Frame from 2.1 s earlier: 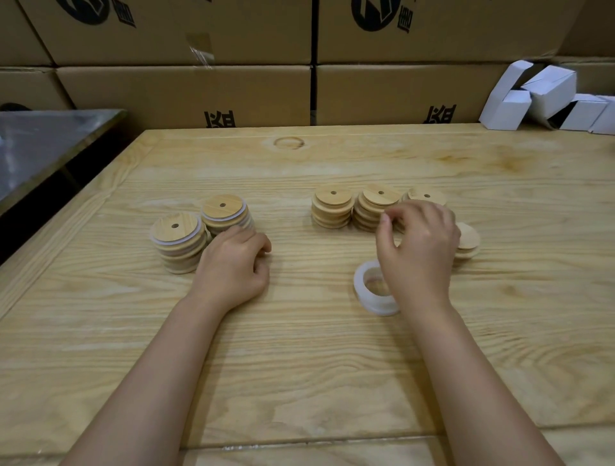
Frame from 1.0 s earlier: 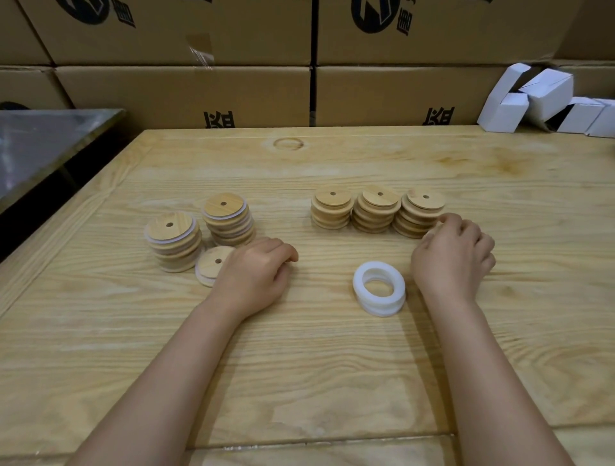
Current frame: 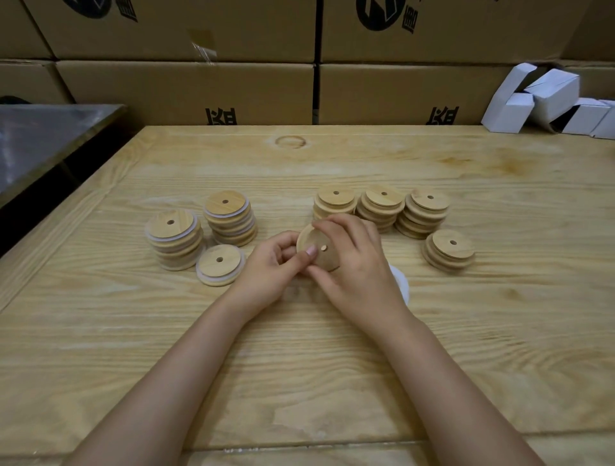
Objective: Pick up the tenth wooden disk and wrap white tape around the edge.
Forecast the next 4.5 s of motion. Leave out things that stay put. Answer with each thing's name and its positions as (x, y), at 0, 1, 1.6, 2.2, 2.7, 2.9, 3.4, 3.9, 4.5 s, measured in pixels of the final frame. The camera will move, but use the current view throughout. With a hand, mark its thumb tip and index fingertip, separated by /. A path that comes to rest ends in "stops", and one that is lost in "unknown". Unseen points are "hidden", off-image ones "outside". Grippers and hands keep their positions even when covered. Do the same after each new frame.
white translucent ring: (399, 282) (375, 282) (373, 270) (359, 235) (325, 253) (325, 256) (321, 255) stops
left hand: (312, 249)/(320, 242) (303, 246)/(307, 233) (303, 245)/(307, 232) (304, 242)/(304, 220) (310, 244)/(307, 232) (308, 240)/(313, 237) (313, 242)/(306, 242) (305, 242)/(301, 244) (312, 248)/(301, 245)
right hand: (310, 262)/(318, 226) (381, 265)/(373, 255) (376, 248)/(375, 251) (373, 220)/(366, 215) (334, 236)/(333, 236) (332, 237)/(332, 238) (330, 237)/(331, 237) (325, 244)/(328, 245) (330, 242)/(329, 243)

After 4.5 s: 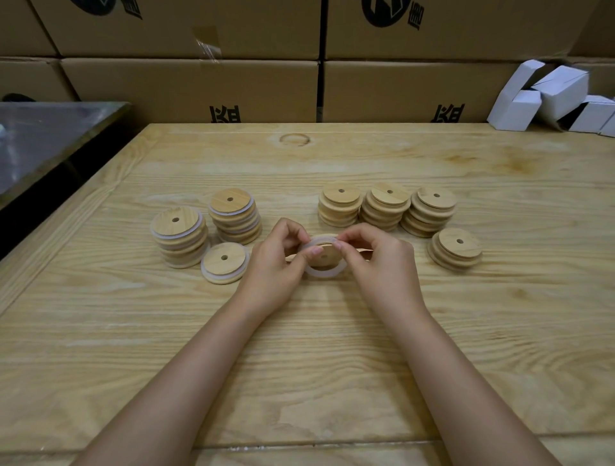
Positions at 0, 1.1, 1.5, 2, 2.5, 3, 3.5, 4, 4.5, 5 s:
round wooden disk with hole: (325, 254) (326, 252) (325, 251) (325, 253) (322, 243) (321, 239) (315, 235) (316, 235) (316, 255) (313, 251)
white translucent ring: (325, 258) (326, 257) (325, 256) (325, 258) (322, 248) (321, 244) (315, 239) (316, 238) (317, 259) (314, 255)
left hand: (318, 246)/(306, 243) (313, 246)/(306, 246) (302, 247)/(302, 247) (317, 255)/(317, 235) (310, 247)/(318, 236) (309, 242)/(314, 234) (302, 236)/(307, 228) (305, 237)/(310, 227) (325, 245)/(324, 241) (318, 242)/(324, 235)

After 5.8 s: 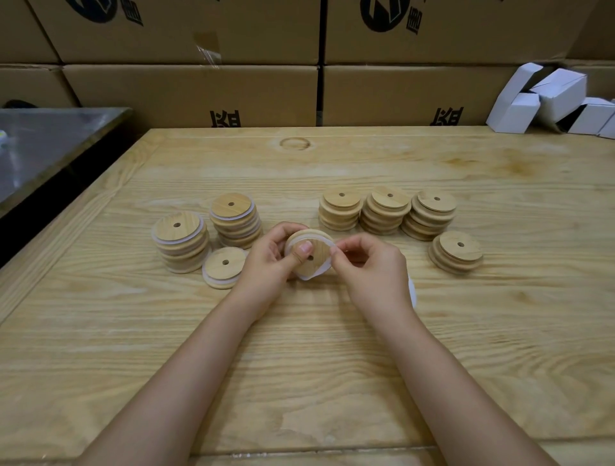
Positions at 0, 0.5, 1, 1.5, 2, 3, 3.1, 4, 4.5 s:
round wooden disk with hole: (309, 254) (306, 251) (306, 249) (301, 248) (298, 248) (296, 257) stops
white translucent ring: (310, 257) (307, 255) (307, 252) (302, 251) (299, 251) (292, 266) stops
left hand: (310, 243)/(311, 232) (305, 240)/(306, 230) (305, 239)/(304, 228) (297, 236)/(297, 224) (294, 236)/(298, 224) (302, 236)/(309, 234) (299, 235)/(305, 232) (297, 235)/(311, 234) (298, 242)/(315, 242)
right hand: (329, 247)/(331, 250) (325, 248)/(325, 249) (329, 251)/(327, 253) (322, 254)/(322, 258) (320, 257)/(320, 259) (307, 266)/(309, 270) (308, 265)/(310, 270) (305, 258)/(307, 271) (303, 264)/(306, 267)

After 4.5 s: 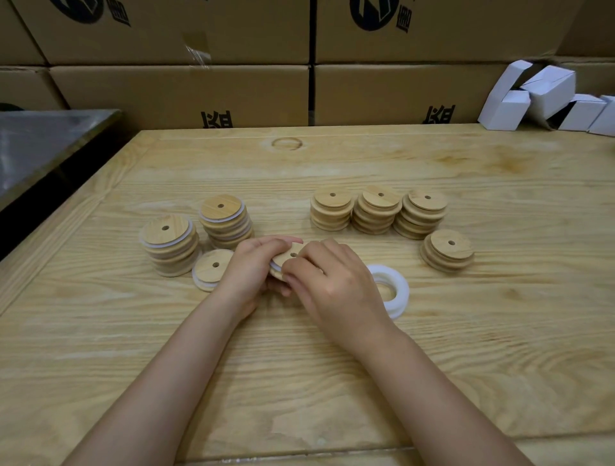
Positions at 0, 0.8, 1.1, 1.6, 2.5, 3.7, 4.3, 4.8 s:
round wooden disk with hole: (287, 258) (285, 258) (283, 264) (277, 268) (280, 258) (210, 255) (219, 264) (221, 265)
white translucent ring: (280, 265) (286, 262) (283, 265) (278, 265) (284, 258) (223, 258) (233, 268) (235, 269)
left hand: (288, 243)/(306, 243) (283, 248)/(298, 237) (282, 252)/(302, 249) (282, 253)/(297, 261) (283, 245)/(299, 231) (225, 234)/(209, 225) (237, 244)/(212, 250) (238, 242)/(207, 247)
right hand: (292, 266)/(296, 269) (289, 272)/(297, 234) (314, 257)/(306, 253) (313, 256)/(307, 258) (310, 257)/(315, 253) (304, 270)/(306, 276) (298, 274)/(299, 278) (302, 259)/(304, 267)

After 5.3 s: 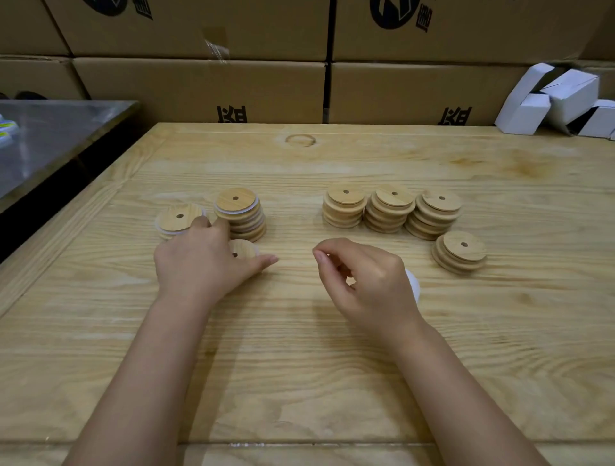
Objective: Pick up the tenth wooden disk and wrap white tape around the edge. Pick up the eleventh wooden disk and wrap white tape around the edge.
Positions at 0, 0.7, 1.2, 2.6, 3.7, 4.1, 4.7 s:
round wooden disk with hole: (463, 248) (463, 248) (451, 236) (326, 259) (328, 250) (333, 258) (331, 255)
white translucent ring: (412, 283) (412, 283) (412, 283) (383, 284) (351, 270) (338, 251) (332, 257)
left hand: (276, 251)/(226, 240) (258, 247)/(224, 240) (306, 254)/(286, 270) (328, 247)/(333, 240) (323, 243)/(323, 228) (333, 243)/(327, 241) (324, 239)/(324, 240)
right hand: (325, 246)/(320, 252) (360, 226)/(353, 232) (434, 244)/(469, 227) (388, 272)/(367, 258) (347, 248)/(344, 249) (349, 229)/(350, 230) (347, 237)/(345, 238)

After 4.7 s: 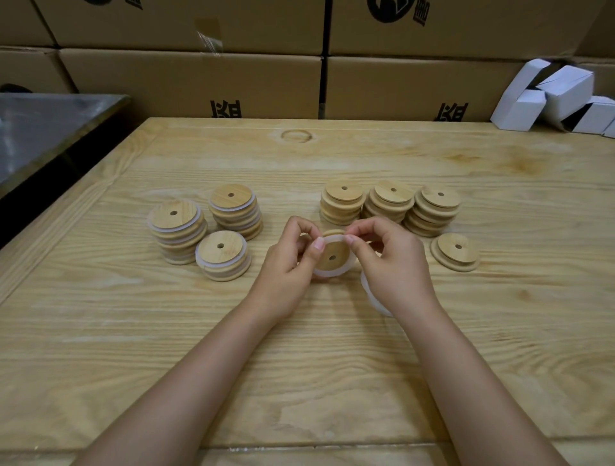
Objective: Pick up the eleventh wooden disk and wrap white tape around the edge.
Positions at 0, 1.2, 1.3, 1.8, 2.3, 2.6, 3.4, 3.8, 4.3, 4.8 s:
round wooden disk with hole: (332, 254) (331, 250) (330, 249) (329, 251) (324, 245) (320, 239) (321, 239) (315, 248) (315, 245) (315, 251)
white translucent ring: (332, 256) (330, 253) (329, 253) (329, 255) (324, 249) (321, 243) (322, 241) (316, 252) stops
left hand: (324, 237)/(324, 238) (310, 237)/(307, 240) (304, 238)/(304, 241) (304, 246)/(304, 248) (310, 248)/(312, 238) (306, 242)/(308, 232) (319, 245)/(318, 235) (322, 246)/(319, 233) (318, 244)/(319, 229) (320, 238)/(322, 235)
right hand: (347, 235)/(344, 236) (352, 239)/(349, 241) (351, 240)/(347, 241) (350, 239)/(347, 240) (343, 238)/(345, 240) (343, 237)/(344, 239) (347, 236)/(344, 234) (329, 240)/(337, 239) (336, 240)/(339, 243) (334, 240)/(335, 242)

